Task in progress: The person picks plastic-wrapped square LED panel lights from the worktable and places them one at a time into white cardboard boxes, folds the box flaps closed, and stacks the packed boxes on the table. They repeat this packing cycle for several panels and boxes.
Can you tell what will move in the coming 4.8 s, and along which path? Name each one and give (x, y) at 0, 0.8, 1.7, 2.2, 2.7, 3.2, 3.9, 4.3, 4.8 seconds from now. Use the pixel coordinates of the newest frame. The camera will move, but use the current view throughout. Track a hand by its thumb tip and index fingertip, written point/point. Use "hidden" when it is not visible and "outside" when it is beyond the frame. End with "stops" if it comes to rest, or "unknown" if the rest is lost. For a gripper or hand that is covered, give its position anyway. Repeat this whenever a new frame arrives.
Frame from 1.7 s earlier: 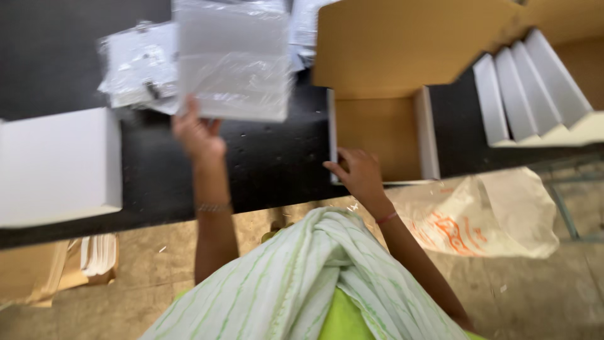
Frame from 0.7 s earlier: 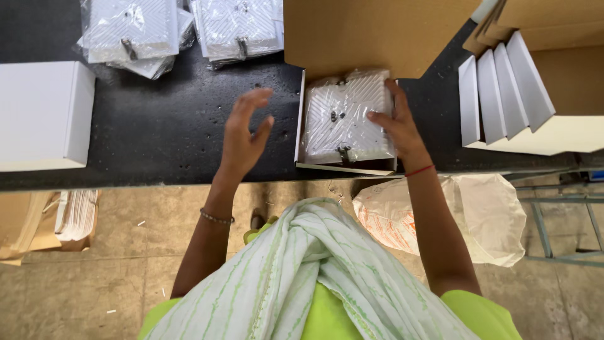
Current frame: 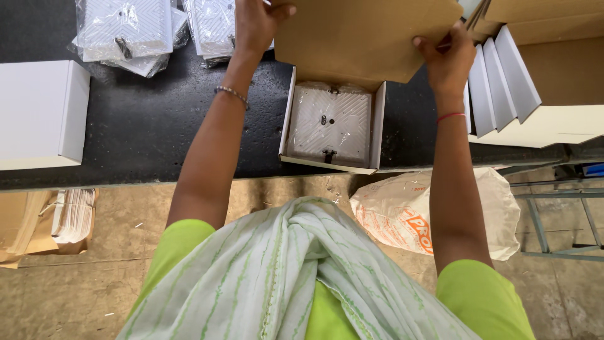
white cardboard box: (334, 106) (334, 118) (326, 94) (332, 60) (332, 52) (331, 49) (335, 54) (340, 56) (347, 55)
left hand: (294, 7)/outside (281, 141)/(289, 131) (274, 97)/(259, 52) (278, 38)/(271, 22) outside outside (333, 1)/outside (334, 8)/(332, 4) (342, 9)/(326, 21)
right hand: (417, 40)/(435, 26) (380, 171)/(380, 140) (392, 113)/(406, 77) (412, 63)/(414, 43) (415, 23)/(415, 14) (415, 34)/(418, 13) (404, 56)/(412, 48) (343, 127)/(345, 123) (269, 93)/(264, 87)

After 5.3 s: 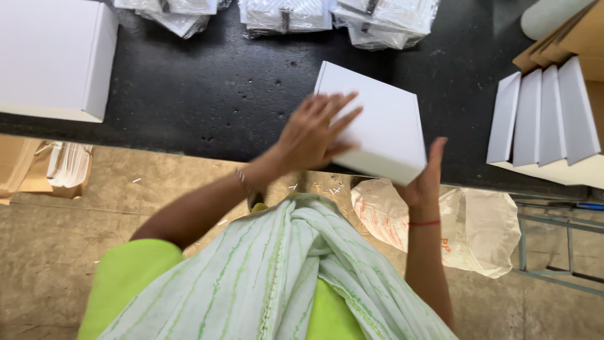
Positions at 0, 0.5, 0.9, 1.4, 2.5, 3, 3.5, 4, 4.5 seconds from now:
white cardboard box: (372, 121) (205, 89) (0, 42) (34, 39) hidden (5, 36) (87, 69) stops
white cardboard box: (587, 109) (587, 109) (587, 109) (587, 109) (587, 109) (587, 109) outside outside (462, 110)
left hand: (359, 144)/(359, 105) (188, 152)/(167, 135) (161, 67)/(103, 39) (123, 63)/(87, 17) unknown
right hand: (416, 146)/(402, 135) (292, 107)/(284, 100) (154, 62)/(149, 71) (259, 114)/(251, 116) (305, 153)/(296, 151) (316, 166)/(308, 164) (541, 135)/(573, 132) (561, 133)/(565, 136) (408, 146)/(422, 142)

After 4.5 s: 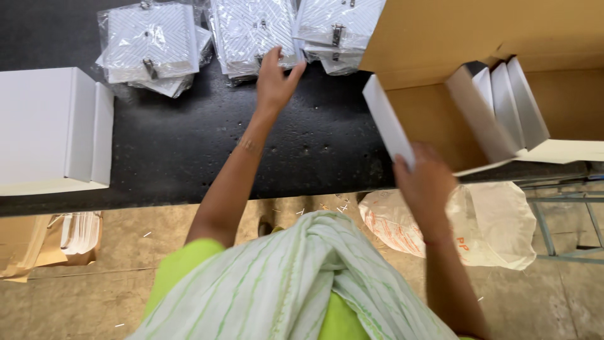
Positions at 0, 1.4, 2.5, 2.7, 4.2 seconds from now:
plastic-wrapped square LED panel: (338, 19) (384, 116) (389, 130) (389, 130) hidden
white cardboard box: (439, 113) (407, 115) (407, 115) (404, 110) (394, 129)
left hand: (304, 62)/(280, 44) (370, 132)/(349, 109) (365, 31)/(343, 1) (369, 16)/(361, 14) (344, 159)/(336, 122)
right hand: (399, 155)/(411, 148) (448, 173)/(449, 167) (499, 69)/(524, 59) (492, 51)/(516, 48) (429, 175)/(440, 144)

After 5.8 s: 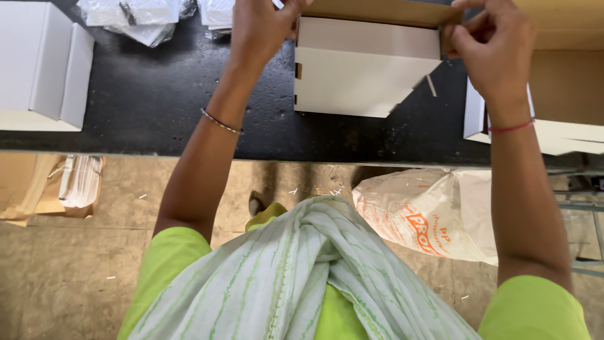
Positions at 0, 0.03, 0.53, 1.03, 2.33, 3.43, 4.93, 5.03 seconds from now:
white cardboard box: (366, 59) (366, 59) (357, 70) (362, 74) (21, 47) stops
white cardboard box: (562, 90) (562, 90) (562, 90) (562, 90) hidden hidden (427, 96) (406, 98)
left hand: outside outside (324, 29)/(298, 32) (364, 42)/(330, 42) (71, 191)/(56, 173) (132, 180)/(101, 160) outside outside
right hand: (459, 32)/(458, 13) (459, 33)/(457, 13) (449, 58)/(446, 59) (417, 159)/(410, 153) (97, 60)/(119, 33) (107, 103)/(107, 50) (376, 149)/(386, 143) (363, 147)/(372, 141)

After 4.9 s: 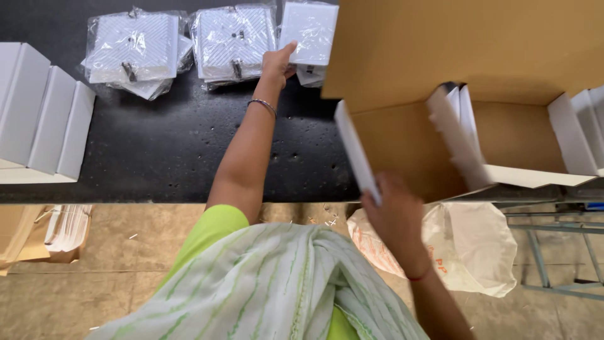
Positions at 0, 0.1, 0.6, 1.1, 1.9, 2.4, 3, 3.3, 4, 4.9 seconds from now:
plastic-wrapped square LED panel: (310, 33) (309, 31) (191, 47) (98, 85) (348, 138) (331, 147) (331, 147) (331, 147) hidden hidden
white cardboard box: (411, 137) (392, 139) (346, 130) (332, 135) (333, 128) (333, 128) (333, 129) (334, 138) (334, 142) (305, 79)
left hand: (298, 38)/(289, 48) (298, 37)/(292, 45) (168, 74)/(152, 66) (47, 151)/(25, 141) (300, 182)/(279, 142) (287, 137)/(259, 103) (285, 48)/(273, 43) (285, 115)/(288, 91) (299, 196)/(295, 160) (243, 39)/(247, 33)
right hand: (367, 189)/(376, 183) (355, 186)/(363, 180) (303, 169)/(309, 159) (281, 142)/(288, 127) (378, 140)/(374, 120) (364, 130)/(372, 123) (394, 61)/(405, 39) (410, 115)/(403, 97) (375, 195)/(379, 155) (384, 57)/(381, 48)

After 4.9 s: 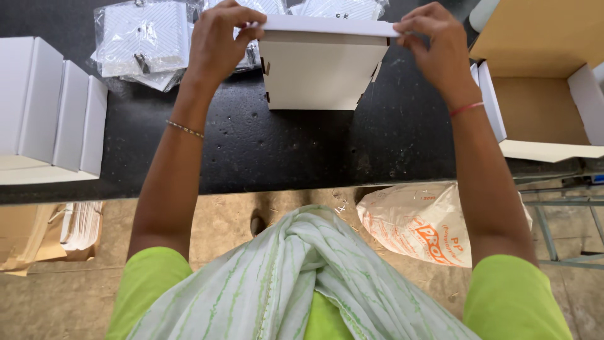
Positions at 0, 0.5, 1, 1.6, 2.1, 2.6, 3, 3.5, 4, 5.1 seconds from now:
white cardboard box: (323, 62) (324, 58) (327, 57) (323, 62) (325, 67) (331, 66) (343, 64) (342, 119) (236, 104) (28, 90)
left hand: (258, 23)/(262, 16) outside outside (283, 18)/(269, 21) (322, 17)/(308, 11) (329, 18)/(313, 26) (333, 22)/(324, 24) (333, 133)/(320, 96) (164, 188)/(149, 173) (94, 75)/(25, 24)
right hand: (404, 35)/(401, 26) (402, 17)/(404, 13) (404, 22)/(407, 15) (400, 40)/(398, 48) (405, 50)/(405, 51) (296, 148)/(292, 138) (265, 88)/(265, 83) (389, 127)/(356, 128) (293, 113)/(277, 111) (198, 112)/(193, 116)

